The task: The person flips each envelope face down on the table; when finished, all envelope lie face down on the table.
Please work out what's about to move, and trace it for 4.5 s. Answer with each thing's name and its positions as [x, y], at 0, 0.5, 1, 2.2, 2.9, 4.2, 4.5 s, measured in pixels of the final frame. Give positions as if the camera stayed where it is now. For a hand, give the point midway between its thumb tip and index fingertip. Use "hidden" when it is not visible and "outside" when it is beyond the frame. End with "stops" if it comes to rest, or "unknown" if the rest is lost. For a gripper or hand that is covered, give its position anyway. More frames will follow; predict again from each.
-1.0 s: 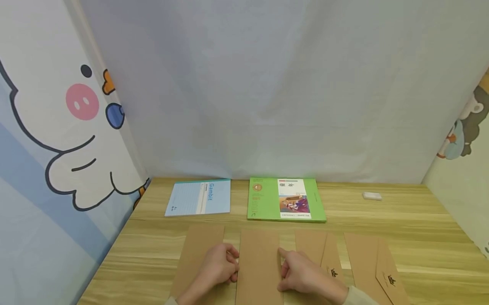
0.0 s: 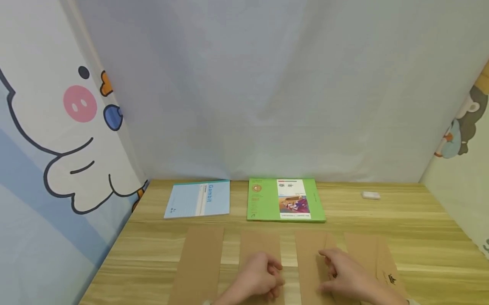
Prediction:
left hand: [278, 269] [294, 275] [297, 273] [299, 277] [299, 280] [306, 282] [309, 275]
right hand: [310, 263] [331, 265] [331, 266] [328, 260] [329, 261] [329, 250] [328, 249]

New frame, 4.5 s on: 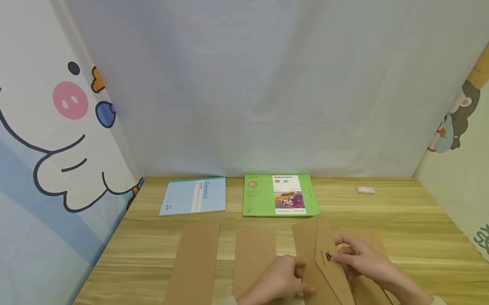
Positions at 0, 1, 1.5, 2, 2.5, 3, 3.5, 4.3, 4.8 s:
brown paper envelope: [321, 263] [322, 261] [319, 259] [319, 260] [320, 259] [321, 260] [320, 260] [314, 264] [312, 266]
left hand: [304, 270] [313, 262] [311, 256] [314, 257] [315, 257] [318, 261] [308, 260] [293, 267] [286, 275]
right hand: [322, 244] [322, 241] [315, 245] [313, 248] [314, 247] [315, 247] [318, 251] [319, 257] [316, 258]

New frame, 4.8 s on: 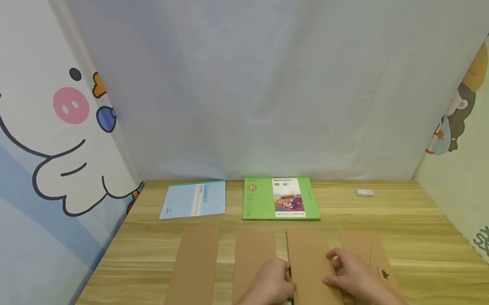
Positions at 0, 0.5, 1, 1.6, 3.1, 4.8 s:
left hand: [287, 278] [289, 276] [296, 270] [323, 274] [342, 281] [339, 282]
right hand: [316, 261] [316, 262] [322, 257] [346, 256] [376, 262] [373, 258]

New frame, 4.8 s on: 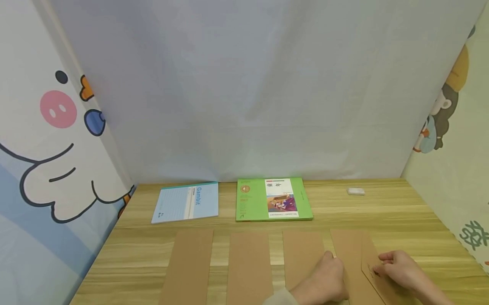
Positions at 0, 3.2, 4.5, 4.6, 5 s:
brown paper envelope: [361, 269] [372, 260] [368, 259] stops
left hand: [332, 281] [369, 259] [362, 254] [361, 254] [355, 257]

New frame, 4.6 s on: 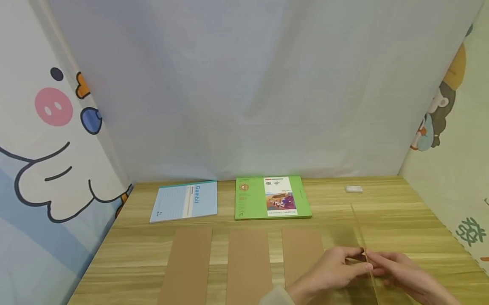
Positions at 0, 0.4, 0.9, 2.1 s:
brown paper envelope: [366, 257] [365, 257] [363, 262] [358, 268]
left hand: [359, 251] [353, 254] [345, 265] [334, 277]

